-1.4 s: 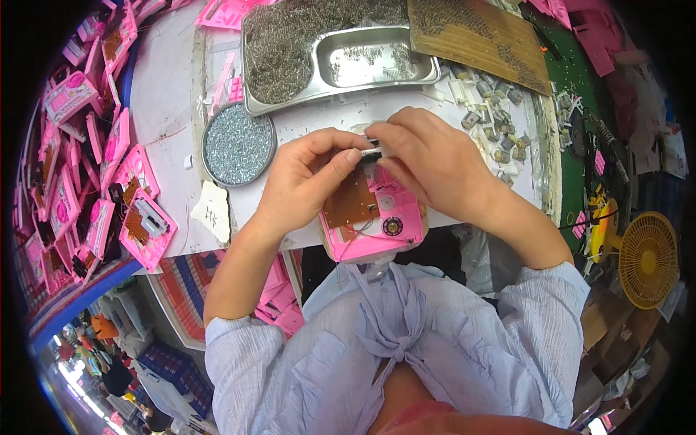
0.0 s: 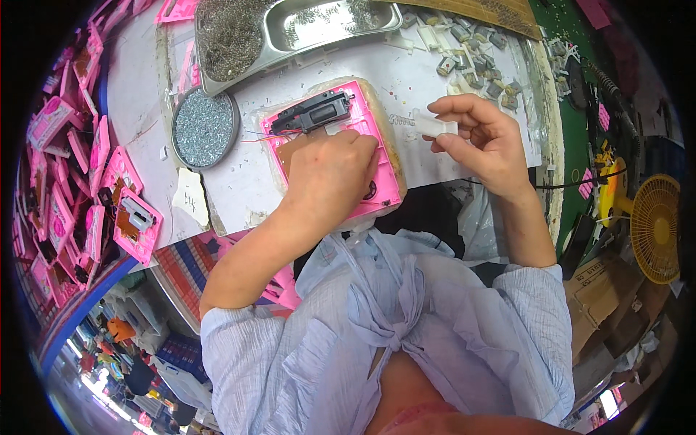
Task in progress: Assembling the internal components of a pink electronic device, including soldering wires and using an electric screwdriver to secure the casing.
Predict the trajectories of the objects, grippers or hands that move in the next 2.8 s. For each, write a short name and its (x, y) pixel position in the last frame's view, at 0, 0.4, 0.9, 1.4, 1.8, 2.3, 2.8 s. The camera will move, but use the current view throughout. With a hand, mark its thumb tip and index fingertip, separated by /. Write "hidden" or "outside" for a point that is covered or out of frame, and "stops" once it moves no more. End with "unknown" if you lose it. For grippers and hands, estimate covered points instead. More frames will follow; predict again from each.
white translucent plastic piece: (435, 126) (387, 157) (363, 161) stops
small gray rectangular component: hidden hidden hidden hidden hidden (451, 108) (497, 105)
left hand: (371, 157)/(366, 148) (332, 159)/(330, 151) (338, 159)/(332, 156) (334, 160)/(329, 158) (333, 164)/(331, 155) (436, 105)/(426, 105) outside
right hand: (438, 138)/(430, 113) (405, 167)/(397, 146) (381, 167)/(372, 152) (395, 156)/(389, 135) (499, 52)/(505, 43) (451, 128)/(452, 92) (486, 122)/(494, 84)

